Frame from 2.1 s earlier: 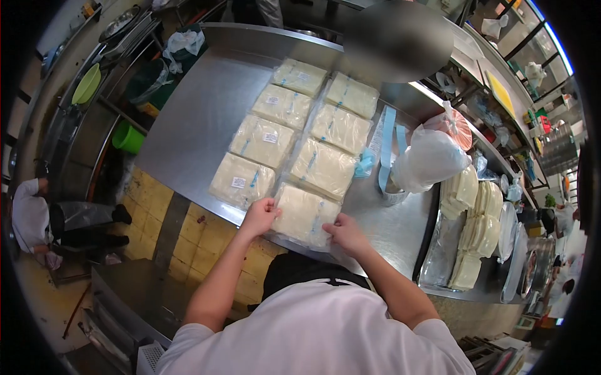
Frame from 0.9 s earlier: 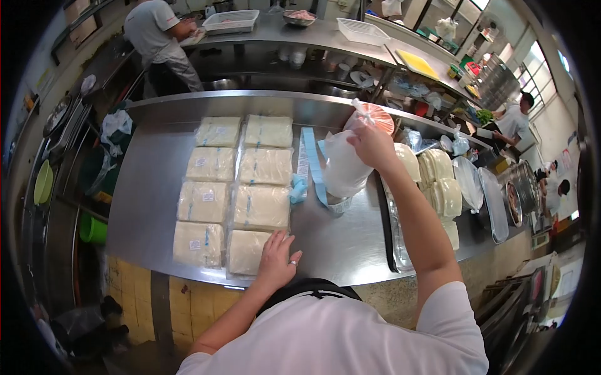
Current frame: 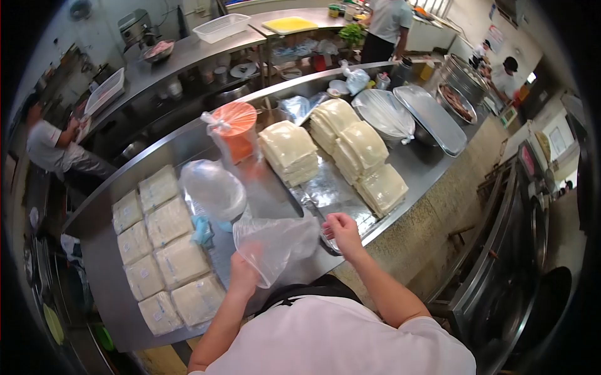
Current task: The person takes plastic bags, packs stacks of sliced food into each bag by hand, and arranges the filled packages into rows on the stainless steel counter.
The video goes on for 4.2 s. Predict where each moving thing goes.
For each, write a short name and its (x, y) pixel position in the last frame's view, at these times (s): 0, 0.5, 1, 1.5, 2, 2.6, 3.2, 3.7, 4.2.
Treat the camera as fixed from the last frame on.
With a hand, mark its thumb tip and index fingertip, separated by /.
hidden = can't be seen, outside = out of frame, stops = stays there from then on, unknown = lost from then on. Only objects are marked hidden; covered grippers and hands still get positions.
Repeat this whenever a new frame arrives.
clear plastic bag: (275, 244) (330, 240) (340, 238) (335, 232) (298, 217) (305, 223) (271, 263) (288, 261) (318, 251)
stack of pale square food sheets: (382, 187) (380, 189) (383, 187) (420, 166) (371, 206) (326, 266) (312, 273) (318, 259) (337, 251)
left hand: (260, 252)/(263, 247) (320, 232)/(317, 235) (330, 230)/(328, 231) (324, 214)/(321, 217) (279, 199)/(279, 202) (297, 223)/(295, 220) (276, 285)/(273, 283) (296, 285)/(293, 285) (319, 276)/(315, 274)
right hand: (329, 216)/(326, 219) (398, 189)/(403, 192) (404, 180)/(408, 182) (454, 160)/(432, 150) (400, 191)/(376, 187) (345, 262)/(324, 247) (315, 277)/(311, 263) (323, 263)/(319, 251) (344, 257)/(343, 240)

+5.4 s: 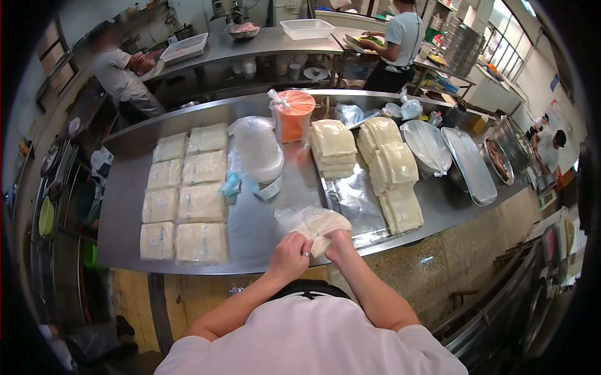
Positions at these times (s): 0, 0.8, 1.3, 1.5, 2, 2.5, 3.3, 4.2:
clear plastic bag: (305, 224) (285, 231) (278, 242) (285, 239) (290, 236) (290, 250) (285, 256) (317, 247)
stack of pale square food sheets: (321, 228) (290, 232) (281, 242) (285, 239) (288, 232) (283, 244) (277, 250) (310, 241)
left hand: (310, 242)/(304, 245) (312, 252)/(304, 248) (324, 253)/(324, 247) (323, 258)/(323, 253) (298, 277)/(296, 273) (259, 244)/(265, 249) (264, 222)/(268, 231) (282, 240)/(285, 247)
right hand: (323, 227)/(321, 215) (293, 239)/(292, 240) (294, 249)/(293, 248) (300, 245)/(296, 245) (293, 231)/(289, 230) (307, 231)/(284, 228) (297, 240)/(276, 240) (341, 228)/(316, 225)

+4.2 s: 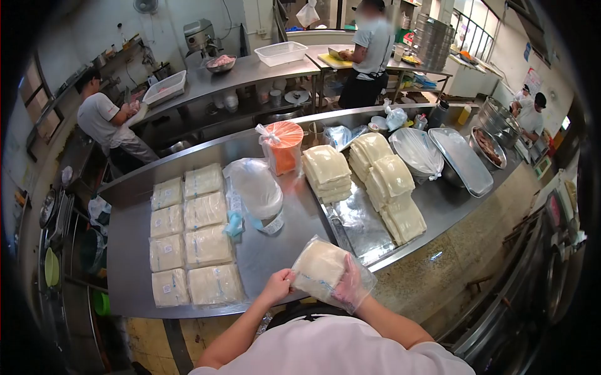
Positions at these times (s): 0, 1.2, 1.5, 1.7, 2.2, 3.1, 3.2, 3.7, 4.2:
clear plastic bag: (329, 273) (289, 260) (293, 266) (298, 279) (300, 278) (296, 273) (296, 273) (274, 273) (197, 278)
stack of pale square food sheets: (321, 269) (287, 255) (291, 261) (295, 272) (296, 271) (295, 273) (295, 272) (274, 274) (198, 279)
left hand: (294, 272)/(298, 278) (295, 286)/(284, 274) (285, 296)/(286, 295) (293, 307)/(289, 304) (284, 292)/(271, 281) (320, 294)/(310, 275) (319, 293)/(309, 272) (278, 292)/(266, 273) (164, 279)/(179, 270)
right hand: (349, 252)/(324, 253) (312, 273)/(309, 263) (326, 276)/(324, 273) (323, 291)/(323, 279) (312, 271)/(313, 253) (323, 270)/(325, 260) (319, 275)/(324, 264) (261, 271)/(265, 274) (192, 271)/(198, 265)

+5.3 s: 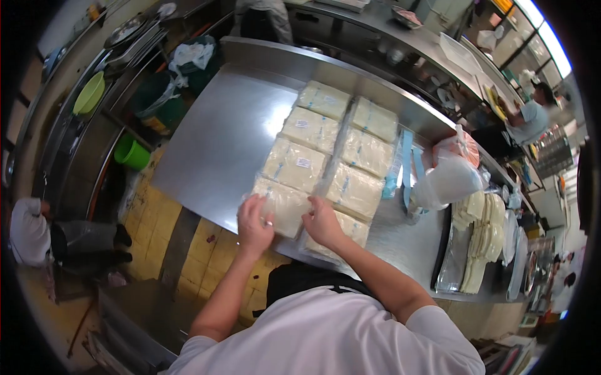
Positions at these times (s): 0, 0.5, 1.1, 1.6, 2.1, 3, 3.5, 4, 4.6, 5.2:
clear plastic bag: hidden hidden (475, 177) (488, 167) (472, 254) (465, 293) (452, 304) (445, 297) (441, 261) (444, 249)
stack of pale square food sheets: (474, 275) (474, 275) (474, 275) (474, 275) (474, 275) (476, 276) (477, 275) (472, 274) (502, 288) (443, 294)
left hand: (269, 215)/(262, 199) (396, 231)/(400, 220) (434, 236)/(435, 230) (441, 236)/(441, 233) (462, 242)/(465, 240) (465, 285)/(470, 280) (457, 303)/(451, 299) (454, 289)/(447, 290) (448, 244)/(443, 244) (440, 251)/(436, 246)
right hand: (304, 217)/(310, 201) (428, 204)/(431, 197) (494, 168)/(495, 165) (503, 165)/(498, 166) (492, 266)/(488, 265) (469, 278)/(482, 272) (473, 275)/(481, 269) (474, 274)/(476, 272) (506, 303)/(510, 286) (453, 306)/(447, 286)

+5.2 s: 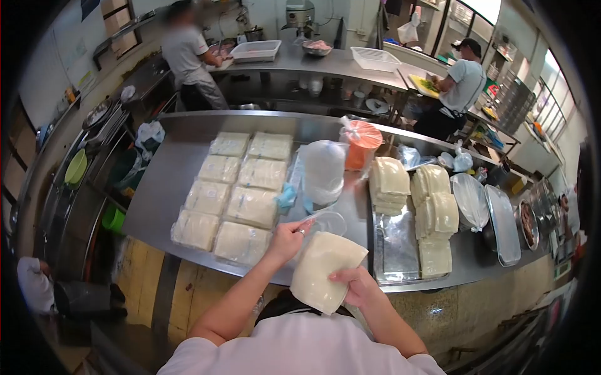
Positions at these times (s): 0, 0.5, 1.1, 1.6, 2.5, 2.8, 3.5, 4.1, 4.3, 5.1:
clear plastic bag: (321, 226) (280, 233) (299, 245) (317, 269) (324, 246) (324, 249) (319, 242) (317, 240) (316, 246) (310, 256)
stack of pale square food sheets: (328, 271) (309, 260) (325, 252) (319, 278) (332, 248) (336, 246) (324, 241) (317, 238) (316, 243) (312, 252)
left hand: (310, 228)/(312, 225) (280, 256)/(284, 245) (304, 269)/(300, 263) (331, 249)/(331, 247) (323, 265)/(317, 268) (325, 273)/(325, 271) (327, 274)/(326, 273) (329, 282)/(326, 283) (334, 286)/(330, 288) (345, 258)/(343, 255)
right hand: (333, 279)/(323, 259) (311, 265)/(310, 249) (323, 258)/(326, 244) (313, 265)/(310, 256) (333, 248)/(327, 238) (338, 239)/(334, 232) (333, 241)/(326, 237) (325, 236)/(318, 233) (327, 240)/(318, 241) (317, 257)/(315, 252)

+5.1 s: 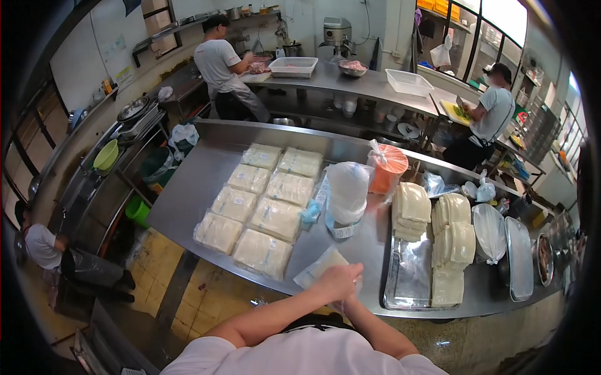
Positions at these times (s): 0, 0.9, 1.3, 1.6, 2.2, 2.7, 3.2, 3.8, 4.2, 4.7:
clear plastic bag: (325, 271) (346, 274) (337, 278) (352, 275) (341, 265) (354, 249) (335, 282) (333, 280) (322, 268) (271, 241)
stack of pale square food sheets: (328, 268) (345, 267) (330, 274) (346, 270) (341, 261) (354, 249) (336, 278) (333, 280) (322, 269) (271, 241)
left hand: (357, 277)/(356, 274) (332, 266)/(330, 258) (327, 244)/(325, 251) (318, 263)/(313, 275) (329, 288)/(321, 283) (327, 243)/(329, 240) (314, 301)/(320, 298) (344, 306)/(345, 283) (314, 266)/(320, 264) (254, 228)/(273, 234)
right hand: (331, 273)/(330, 268) (341, 273)/(337, 266) (338, 280)/(333, 269) (356, 271)/(353, 261) (336, 295)/(339, 275) (385, 247)/(382, 242) (358, 306)/(355, 305) (349, 285)/(353, 285) (342, 254)/(340, 246) (306, 214)/(291, 225)

